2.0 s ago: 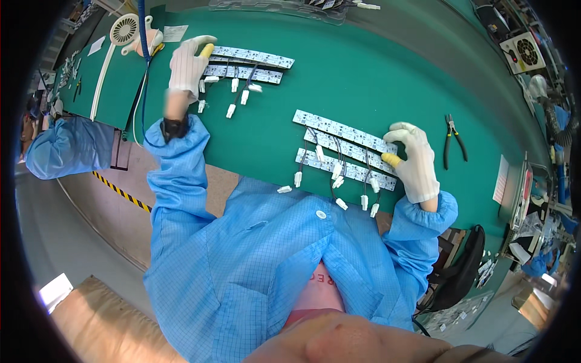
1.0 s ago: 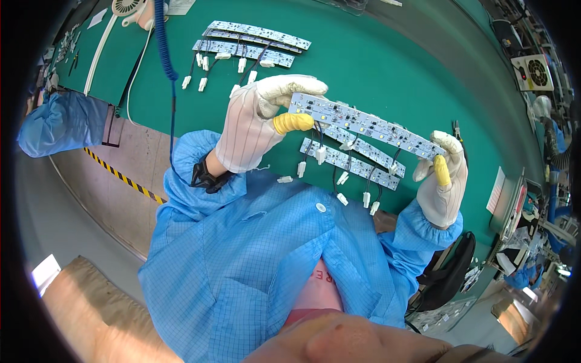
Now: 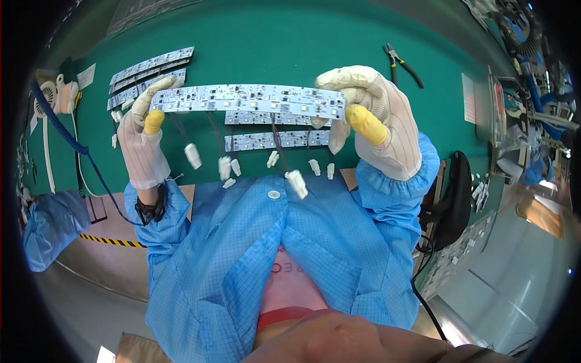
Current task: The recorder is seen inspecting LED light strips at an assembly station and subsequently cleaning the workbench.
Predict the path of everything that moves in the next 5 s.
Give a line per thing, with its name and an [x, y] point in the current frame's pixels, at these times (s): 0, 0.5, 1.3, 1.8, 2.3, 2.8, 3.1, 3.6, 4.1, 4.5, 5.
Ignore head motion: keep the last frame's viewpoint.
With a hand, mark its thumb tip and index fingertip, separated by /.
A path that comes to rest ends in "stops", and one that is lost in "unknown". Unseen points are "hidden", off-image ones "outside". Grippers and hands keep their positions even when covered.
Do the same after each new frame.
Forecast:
LED strip with wired connectors: [247, 97] [245, 94] [243, 85] [237, 88] [245, 95] [238, 87] [243, 93] [262, 91] [249, 88] [234, 81] [157, 53]
left hand: [168, 108]/[158, 88] [170, 112]/[160, 78] [179, 103]/[168, 76] [179, 111]/[176, 73] [168, 90]/[164, 70] [165, 108]/[161, 73] [180, 129]/[179, 86] [170, 109]/[173, 82] [151, 100]/[174, 83] [148, 102]/[181, 69] [109, 66]/[111, 51]
right hand: [349, 113]/[329, 78] [358, 103]/[340, 73] [352, 90]/[337, 70] [355, 77]/[340, 66] [351, 118]/[321, 80] [355, 85]/[336, 65] [345, 66]/[329, 59] [354, 108]/[339, 96] [353, 77]/[336, 96] [347, 83]/[328, 60] [336, 121]/[334, 104]

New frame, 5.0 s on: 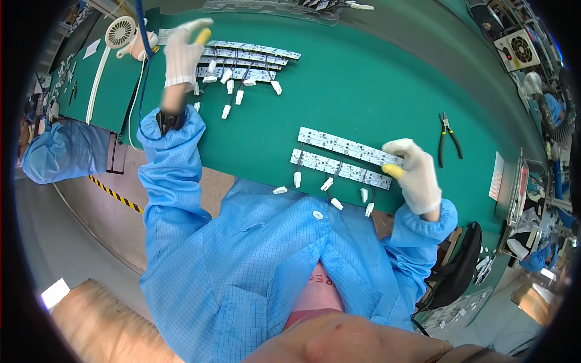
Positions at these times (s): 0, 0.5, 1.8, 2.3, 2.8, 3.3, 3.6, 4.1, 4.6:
LED strip with wired connectors: [350, 149] [355, 136] [349, 128] [346, 132] [347, 129] [346, 125] stops
left hand: [200, 35]/[208, 22] [306, 142]/[312, 107] [282, 139]/[286, 94] [264, 126]/[265, 88] [261, 102]/[263, 84] [280, 132]/[281, 88] [287, 138]/[287, 92] [277, 120]/[279, 84] [270, 87]/[271, 70]
right hand: [387, 167]/[391, 152] [418, 149]/[416, 129] [439, 153]/[423, 130] [419, 158]/[416, 136] [426, 167]/[415, 138] [428, 150]/[419, 124] [426, 141]/[416, 120] [425, 140]/[414, 123] [424, 170]/[404, 129]

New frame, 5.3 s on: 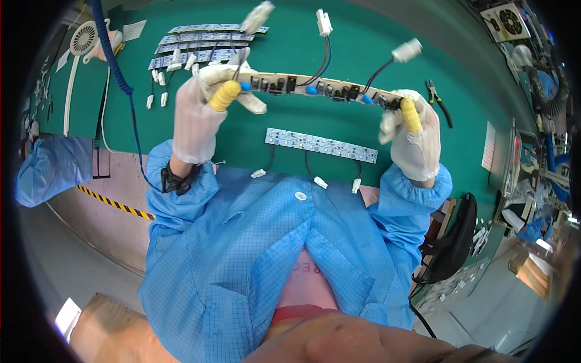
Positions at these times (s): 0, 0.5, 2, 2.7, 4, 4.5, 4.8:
LED strip with wired connectors: [320, 88] [313, 99] [311, 88] [311, 90] [318, 93] [317, 96] [315, 90]
left hand: [236, 89]/[242, 72] [224, 88]/[226, 67] [224, 83]/[229, 60] [217, 83]/[226, 57] [221, 100]/[227, 77] [214, 84]/[235, 77] [220, 75]/[240, 64]
right hand: [411, 100]/[387, 96] [387, 131]/[384, 121] [385, 113]/[378, 105] [410, 120]/[380, 106] [416, 103]/[386, 104] [417, 107]/[385, 107] [414, 111]/[383, 106]

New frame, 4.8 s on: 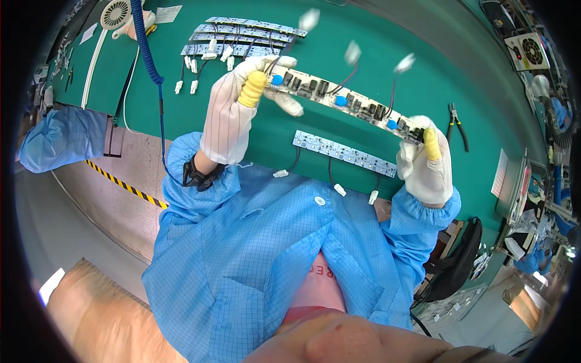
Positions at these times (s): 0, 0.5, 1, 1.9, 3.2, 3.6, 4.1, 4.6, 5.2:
LED strip with wired connectors: [347, 102] [265, 14] [263, 19] stops
LED strip with wired connectors: [345, 153] [345, 153] [357, 147] [361, 121] [352, 114] [342, 113] [339, 107] [344, 104] [345, 98]
left hand: [263, 74]/[280, 66] [215, 3]/outside [254, 93]/[318, 66] [300, 127]/[303, 93] [277, 110]/[283, 81] [259, 95]/[261, 61] [255, 71]/[259, 57] [262, 92]/[260, 55] [274, 83]/[270, 53]
right hand: [438, 133]/[410, 126] [384, 172]/[389, 139] [409, 147]/[414, 128] [429, 140]/[421, 124] [441, 145]/[427, 127] [418, 148]/[418, 125] [440, 163]/[411, 123] [433, 151]/[419, 114] [426, 139]/[419, 112]

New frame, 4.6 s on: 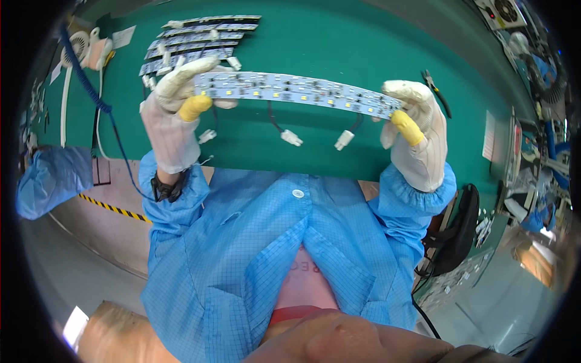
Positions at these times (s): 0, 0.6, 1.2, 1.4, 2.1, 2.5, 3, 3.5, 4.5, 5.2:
LED strip with wired connectors: [300, 89] [305, 83] [306, 90] [303, 86] [291, 94] [292, 88] [303, 90] [306, 96] [308, 86] [207, 12]
left hand: [209, 95]/[207, 57] [221, 83]/[216, 53] [222, 114]/[221, 66] [220, 105]/[218, 63] [209, 68]/[209, 51] [200, 73]/[197, 51] [217, 126]/[230, 62] [209, 86]/[218, 64] [209, 85]/[223, 67] [156, 15]/outside
right hand: [406, 123]/[387, 85] [398, 111]/[387, 84] [405, 104]/[384, 79] [398, 100]/[385, 78] [392, 139]/[369, 96] [396, 124]/[375, 89] [387, 88]/[370, 74] [407, 121]/[377, 117] [409, 100]/[380, 104] [407, 122]/[390, 104]

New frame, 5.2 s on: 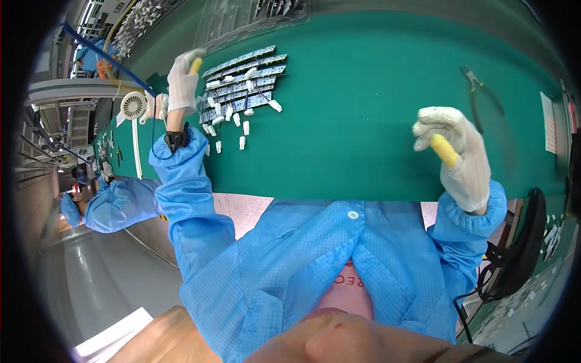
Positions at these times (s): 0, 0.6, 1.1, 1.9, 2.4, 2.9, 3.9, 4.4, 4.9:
stack of LED strips: [241, 89] [251, 94] [255, 79] [177, 40] [232, 5] outside outside stops
left hand: [201, 70]/[202, 55] [247, 125]/[243, 70] [254, 128]/[243, 68] [172, 25]/[176, 5] outside outside [232, 37]/[234, 12] [227, 60]/[234, 36] [237, 65]/[242, 40]
right hand: [435, 137]/[422, 118] [434, 152]/[435, 137] [420, 171]/[423, 153] [416, 173]/[417, 152] [416, 167]/[417, 147] [432, 146]/[446, 130] [450, 204]/[451, 196] [474, 147]/[477, 141] [478, 217]/[477, 218]

